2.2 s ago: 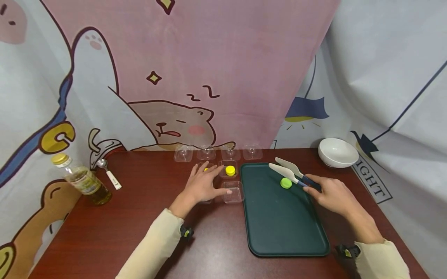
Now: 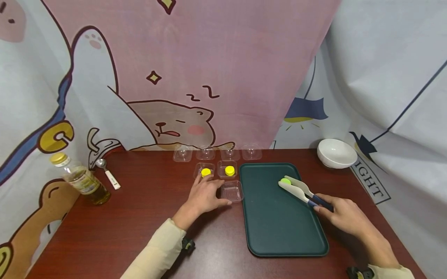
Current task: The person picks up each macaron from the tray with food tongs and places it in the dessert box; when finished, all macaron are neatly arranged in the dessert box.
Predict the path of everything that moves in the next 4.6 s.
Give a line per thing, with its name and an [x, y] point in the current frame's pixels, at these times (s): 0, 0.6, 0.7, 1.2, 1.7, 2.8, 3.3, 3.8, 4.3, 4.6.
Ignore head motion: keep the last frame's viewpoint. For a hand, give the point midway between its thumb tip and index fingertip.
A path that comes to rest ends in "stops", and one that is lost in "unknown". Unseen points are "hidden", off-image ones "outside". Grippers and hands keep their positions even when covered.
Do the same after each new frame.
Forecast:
blue food tongs with cream tips: [323, 204] [321, 202] [319, 200] [309, 196] [299, 195] [283, 200] [276, 200] [270, 201] stops
green macaron: [285, 182] [284, 179] [282, 178] [272, 176] [262, 177] [244, 184] [237, 188] [232, 189] stops
right hand: [320, 202] [319, 199] [317, 198] [308, 193] [298, 194] [280, 199] [273, 200] [268, 201] stops

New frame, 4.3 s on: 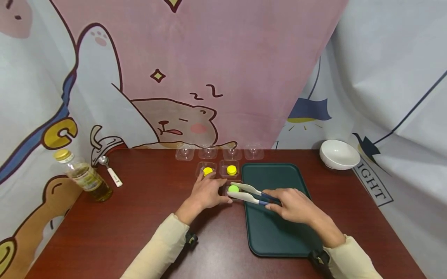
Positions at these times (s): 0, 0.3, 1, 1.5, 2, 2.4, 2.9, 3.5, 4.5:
blue food tongs with cream tips: [271, 200] [271, 200] [271, 200] [279, 193] [307, 182] [322, 177] [328, 179] [326, 183] [325, 189]
right hand: [269, 200] [269, 200] [269, 200] [278, 192] [307, 181] [324, 175] [330, 178] [328, 182] [327, 188]

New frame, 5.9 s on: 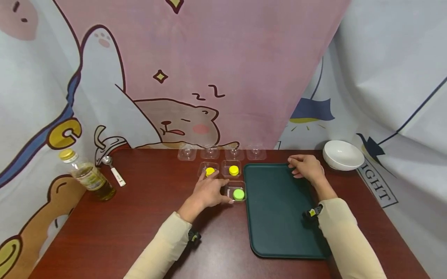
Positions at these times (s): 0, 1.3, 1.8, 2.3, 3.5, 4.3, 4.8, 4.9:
clear plastic dome lid: [256, 153] [256, 153] [256, 154] [257, 153] [254, 159] [247, 170] [238, 169] [238, 169]
left hand: [236, 191] [236, 191] [236, 191] [236, 191] [236, 191] [237, 167] stops
right hand: [295, 159] [273, 155] [271, 154] [272, 153] [271, 158] [260, 160] [252, 167] [252, 168]

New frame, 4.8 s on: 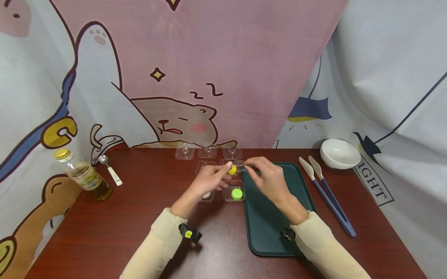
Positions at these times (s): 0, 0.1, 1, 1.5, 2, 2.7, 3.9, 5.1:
clear plastic dome lid: [237, 168] [236, 168] [237, 174] [237, 179] [235, 185] [234, 189] stops
left hand: [236, 168] [236, 168] [236, 173] [236, 179] [235, 185] [236, 189] [235, 191] [224, 186]
right hand: [251, 166] [251, 167] [253, 172] [249, 181] [246, 187] [245, 190] [245, 191] [245, 187]

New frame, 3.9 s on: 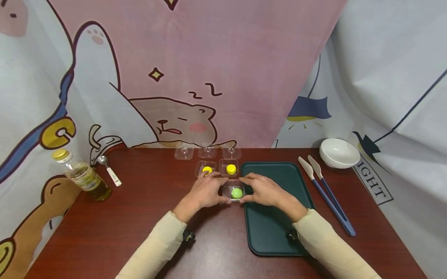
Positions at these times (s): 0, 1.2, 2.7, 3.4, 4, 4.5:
left hand: [235, 191] [223, 186] [202, 191] stops
right hand: [244, 191] [245, 187] [249, 151] [244, 155] [245, 149] [244, 146]

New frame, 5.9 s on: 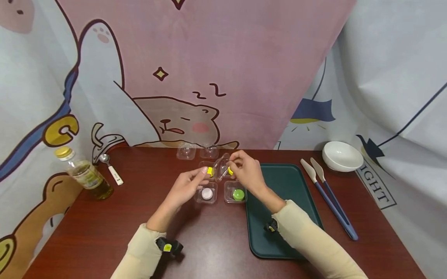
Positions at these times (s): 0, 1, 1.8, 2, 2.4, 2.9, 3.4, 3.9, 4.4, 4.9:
clear plastic dome lid: [221, 167] [213, 170] [208, 185] [207, 187] [206, 189] stops
left hand: [212, 170] [211, 174] [206, 185] [204, 185] [203, 189] [203, 190] stops
right hand: [234, 162] [230, 166] [220, 186] [218, 187] [217, 190] [217, 192] [216, 193] [217, 193] [218, 195] [219, 191]

